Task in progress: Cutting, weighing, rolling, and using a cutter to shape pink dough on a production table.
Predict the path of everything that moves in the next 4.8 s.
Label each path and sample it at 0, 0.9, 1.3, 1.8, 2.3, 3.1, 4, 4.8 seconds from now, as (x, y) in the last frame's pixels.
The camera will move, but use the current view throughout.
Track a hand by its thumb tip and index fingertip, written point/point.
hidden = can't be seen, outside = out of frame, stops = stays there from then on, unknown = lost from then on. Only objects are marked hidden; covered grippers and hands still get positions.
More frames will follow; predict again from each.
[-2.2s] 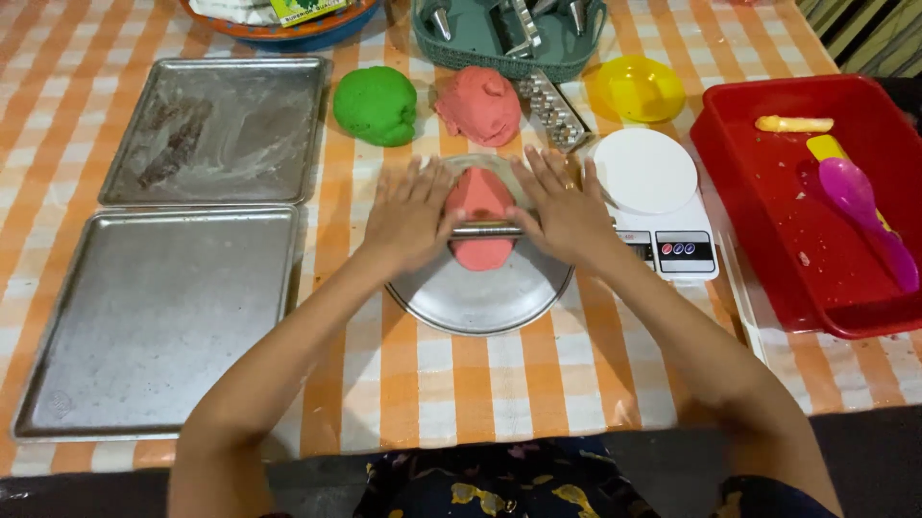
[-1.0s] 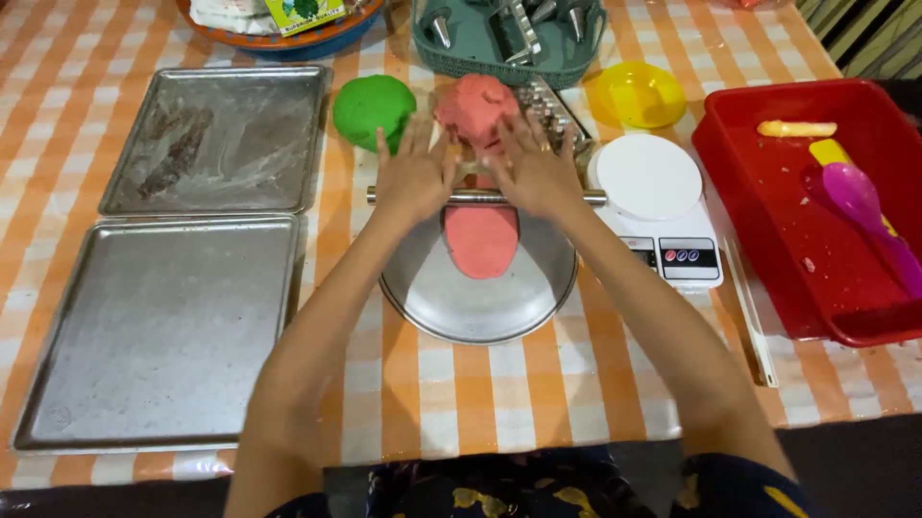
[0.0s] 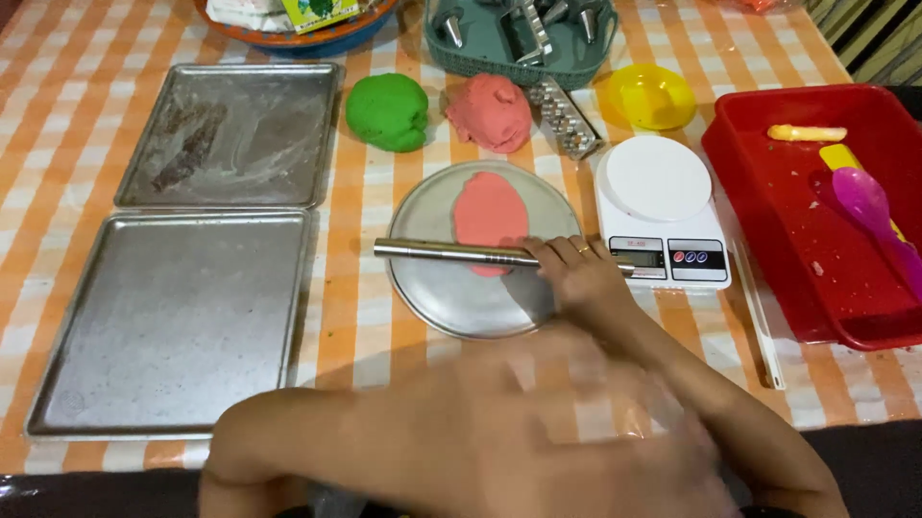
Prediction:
steel rolling pin: (501, 258) (802, 170) (771, 184) hidden hidden hidden hidden hidden
metal cookie cutter with black handle: (565, 119) (563, 110) (554, 107) (571, 126) (533, 149) (497, 198) (489, 211) (490, 212)
left hand: (548, 344)/(553, 330) (572, 138)/(599, 124) (566, 139)/(578, 137) (557, 132)/(579, 119) (504, 153)/(527, 134) (497, 267)/(490, 224) (484, 328)/(458, 263) (467, 288)/(452, 226)
right hand: (536, 267)/(524, 237) (821, 219)/(819, 222) (821, 237)/(791, 219) (802, 208)/(789, 252) (725, 195)/(709, 175) (502, 190)/(497, 160) (490, 207)/(487, 180) (492, 210)/(484, 180)

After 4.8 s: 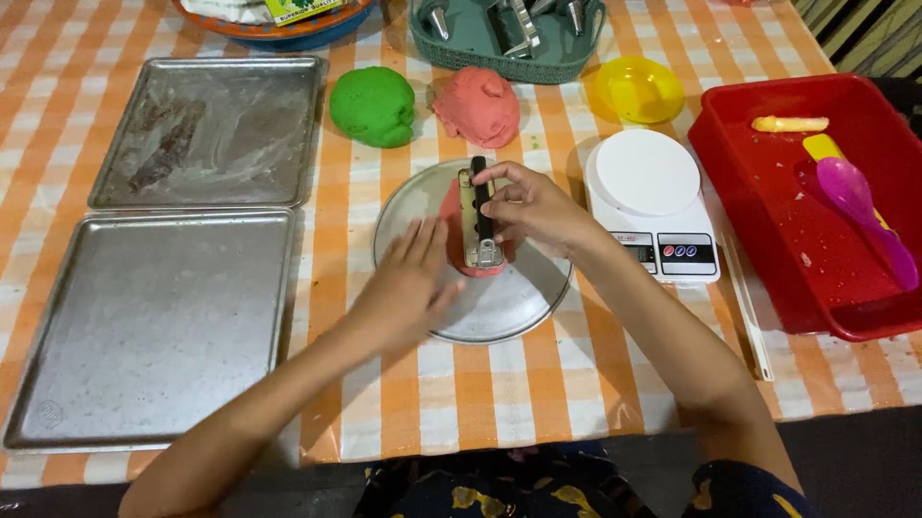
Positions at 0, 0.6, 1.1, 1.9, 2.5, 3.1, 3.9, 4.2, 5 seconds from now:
pink dough scrap: hidden hidden hidden (508, 217) (507, 217) (516, 211) (526, 209) (523, 209) (527, 124)
left hand: (459, 292)/(443, 229) (526, 138)/(541, 123) (487, 156)/(531, 147) (490, 161)/(518, 134) (490, 161)/(516, 135) (512, 161)/(523, 133) (511, 162)/(530, 136) (512, 166)/(526, 142) (495, 165)/(509, 116)
right hand: (483, 212)/(474, 181) (477, 232)/(471, 218) (493, 240)/(476, 217) (508, 209)/(510, 197) (508, 210)/(511, 170) (508, 222)/(513, 218) (523, 221)/(514, 207) (508, 231)/(498, 202) (522, 133)/(510, 122)

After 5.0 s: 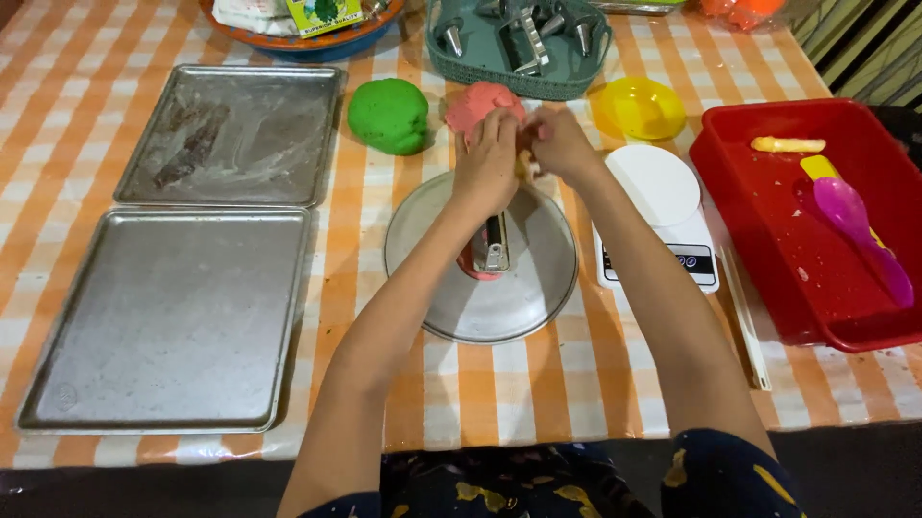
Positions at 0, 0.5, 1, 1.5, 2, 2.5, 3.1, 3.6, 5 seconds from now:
flattened pink dough sheet: (470, 253) (470, 253) (470, 253) (470, 253) (470, 253) (466, 224) (463, 221) (464, 224) (470, 22)
pink dough scrap: (533, 137) (549, 47) (520, 30) hidden hidden hidden hidden hidden hidden
left hand: (502, 174)/(517, 128) (504, 174)/(517, 168) (498, 172)/(513, 172) (502, 179)/(522, 178) (515, 167)/(526, 172) (449, 187)/(502, 160) (441, 202)/(441, 199) (459, 230)/(453, 221) (503, 48)/(479, 37)
right hand: (529, 144)/(517, 134) outside/(561, 29) (519, 54)/(513, 12) (529, 65)/(513, 60) (507, 226)/(480, 217) (520, 224)/(485, 218) (515, 224)/(483, 216) (516, 227)/(482, 217) (528, 231)/(486, 221)

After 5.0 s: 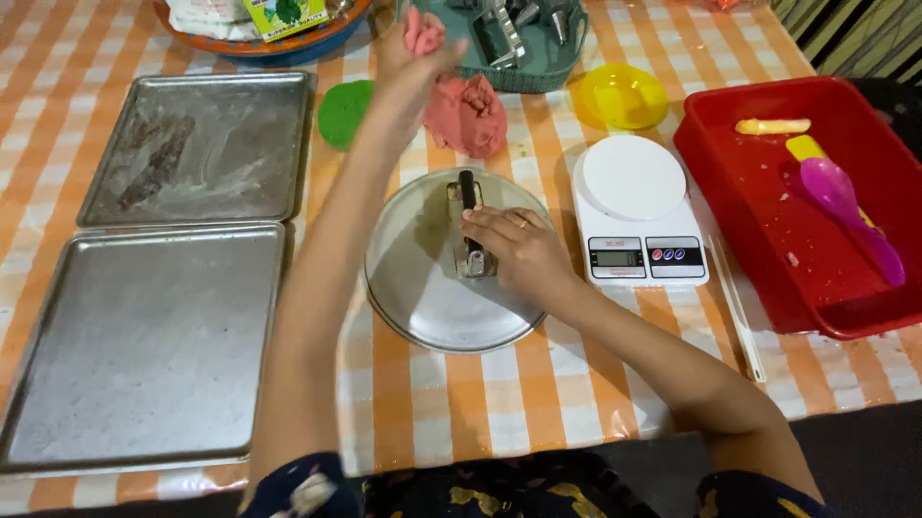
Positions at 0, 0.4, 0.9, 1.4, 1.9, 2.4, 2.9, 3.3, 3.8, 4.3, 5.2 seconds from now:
metal cookie cutter with black handle: (470, 223) (471, 223) (470, 223) (470, 233) (470, 257) (472, 256) (472, 255) (471, 229) (560, 64) (566, 106) (564, 125)
round metal plate: (461, 260) (461, 260) (461, 260) (461, 260) (465, 294) stops
flattened pink dough sheet: (422, 32) (483, 88) hidden hidden hidden hidden hidden hidden hidden hidden hidden
left hand: (470, 49)/(444, 39) (489, 85)/(485, 71) (446, 166)/(442, 140) (431, 218)/(435, 179) (436, 266)/(443, 221) (482, 350)/(441, 264) (478, 352)/(441, 266) (478, 351)/(443, 266) (478, 346)/(440, 261) (478, 344)/(443, 259) (469, 245)/(469, 237)
right hand: (509, 237)/(465, 229) (508, 242)/(464, 229) (492, 232)/(460, 230) (495, 246)/(459, 239) (493, 224)/(474, 198) (464, 245)/(461, 193) (464, 243)/(462, 193) (468, 220)/(472, 161) (566, 113)/(567, 54) (577, 121)/(564, 115) (551, 285)/(529, 276)

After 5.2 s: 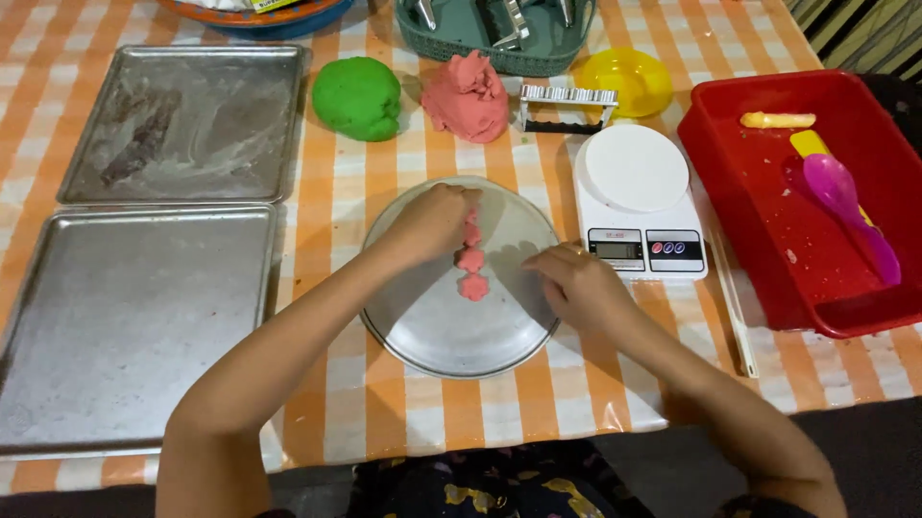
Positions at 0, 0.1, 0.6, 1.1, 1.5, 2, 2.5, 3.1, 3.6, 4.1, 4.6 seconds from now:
pink dough flower: (470, 214) (470, 214) (475, 201) (309, 159) (45, 236) (73, 231) (73, 233) (67, 239) stops
left hand: (467, 231)/(466, 223) (465, 234)/(469, 218) (465, 214)/(475, 202) (309, 163)/(319, 144) (57, 231)/(49, 230) (79, 230)/(66, 224) (57, 233)/(61, 224) (319, 189)/(322, 170) (469, 259)/(468, 245) (473, 251)/(470, 238) (472, 235)/(480, 228)

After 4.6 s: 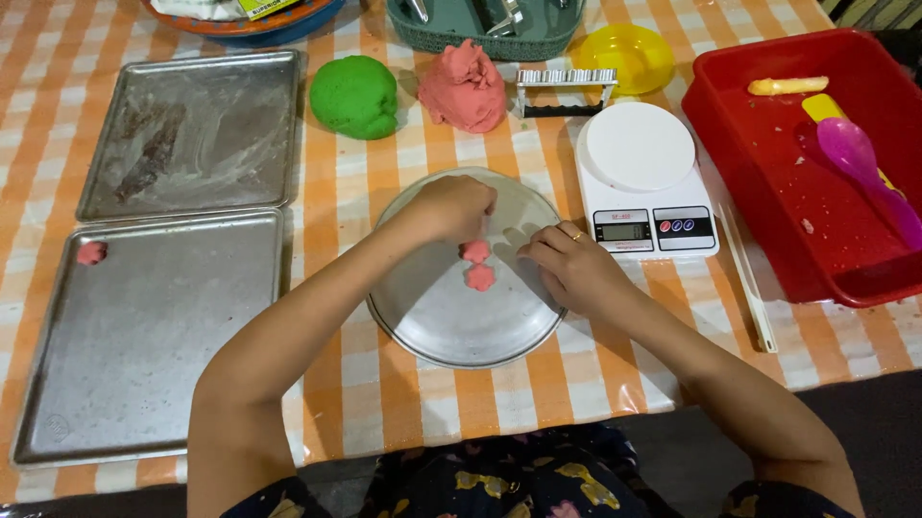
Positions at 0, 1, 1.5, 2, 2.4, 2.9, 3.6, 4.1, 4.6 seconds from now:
pink dough flower: (480, 224) (27, 280) (110, 245) (118, 247) stops
left hand: (474, 225)/(482, 217) (36, 270)/(27, 272) (111, 243)/(102, 239) (114, 245)/(108, 247) (108, 255)/(123, 250) (305, 198)/(295, 210) (472, 260)/(467, 259) (474, 239)/(475, 244) (476, 253)/(484, 237)

